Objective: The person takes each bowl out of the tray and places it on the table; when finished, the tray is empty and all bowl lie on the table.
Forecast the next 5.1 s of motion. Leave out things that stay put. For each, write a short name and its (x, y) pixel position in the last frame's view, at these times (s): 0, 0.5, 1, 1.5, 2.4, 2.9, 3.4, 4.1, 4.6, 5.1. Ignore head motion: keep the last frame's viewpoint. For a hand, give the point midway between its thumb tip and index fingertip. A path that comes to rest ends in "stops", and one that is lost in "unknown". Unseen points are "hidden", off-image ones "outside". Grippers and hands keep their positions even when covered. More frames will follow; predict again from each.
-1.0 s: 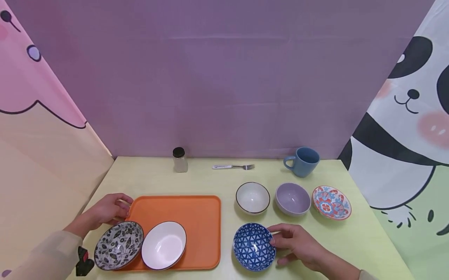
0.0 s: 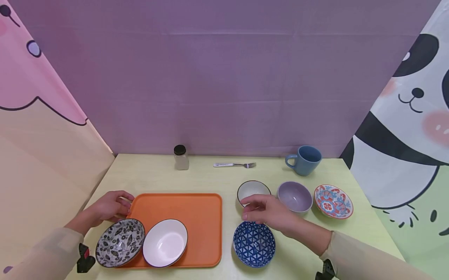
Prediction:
white bowl with dark rim: (166, 243) (166, 243) (166, 243) (166, 243) (165, 242) (165, 243) (168, 242) (188, 228) (211, 214) (244, 207)
right hand: (234, 208) (200, 216) (180, 229) (174, 233) (173, 235) (175, 232) (178, 231) (199, 217) (221, 204) (253, 201)

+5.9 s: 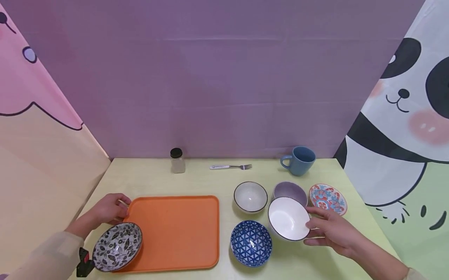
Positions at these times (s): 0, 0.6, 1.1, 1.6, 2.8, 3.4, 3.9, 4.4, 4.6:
white bowl with dark rim: (289, 219) (298, 236) (297, 239) (297, 240) (294, 237) stops
right hand: (296, 213) (304, 233) (304, 236) (305, 237) (264, 206) (202, 212) (166, 224) (142, 229) (139, 231)

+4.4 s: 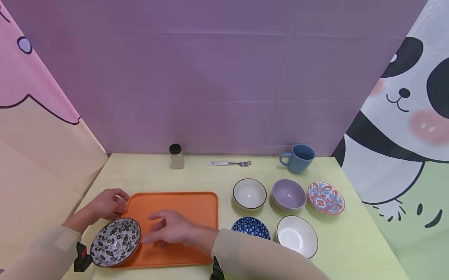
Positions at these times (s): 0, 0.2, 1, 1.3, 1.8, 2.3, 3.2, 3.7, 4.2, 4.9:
black and white floral bowl: (116, 242) (116, 242) (116, 242) (116, 242) (117, 243) (122, 246) (142, 249) (160, 239) (181, 231) (231, 208)
right hand: (141, 226) (138, 227) (128, 232) (128, 233) (130, 234) (135, 237) (155, 236) (173, 226) (195, 218) (242, 199)

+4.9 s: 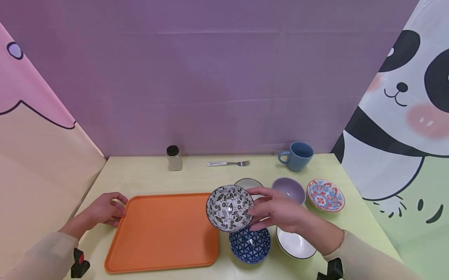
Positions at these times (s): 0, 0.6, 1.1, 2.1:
black and white floral bowl: (230, 208) (271, 202) (302, 206) (348, 227)
right hand: (240, 200) (281, 197) (310, 202) (355, 227)

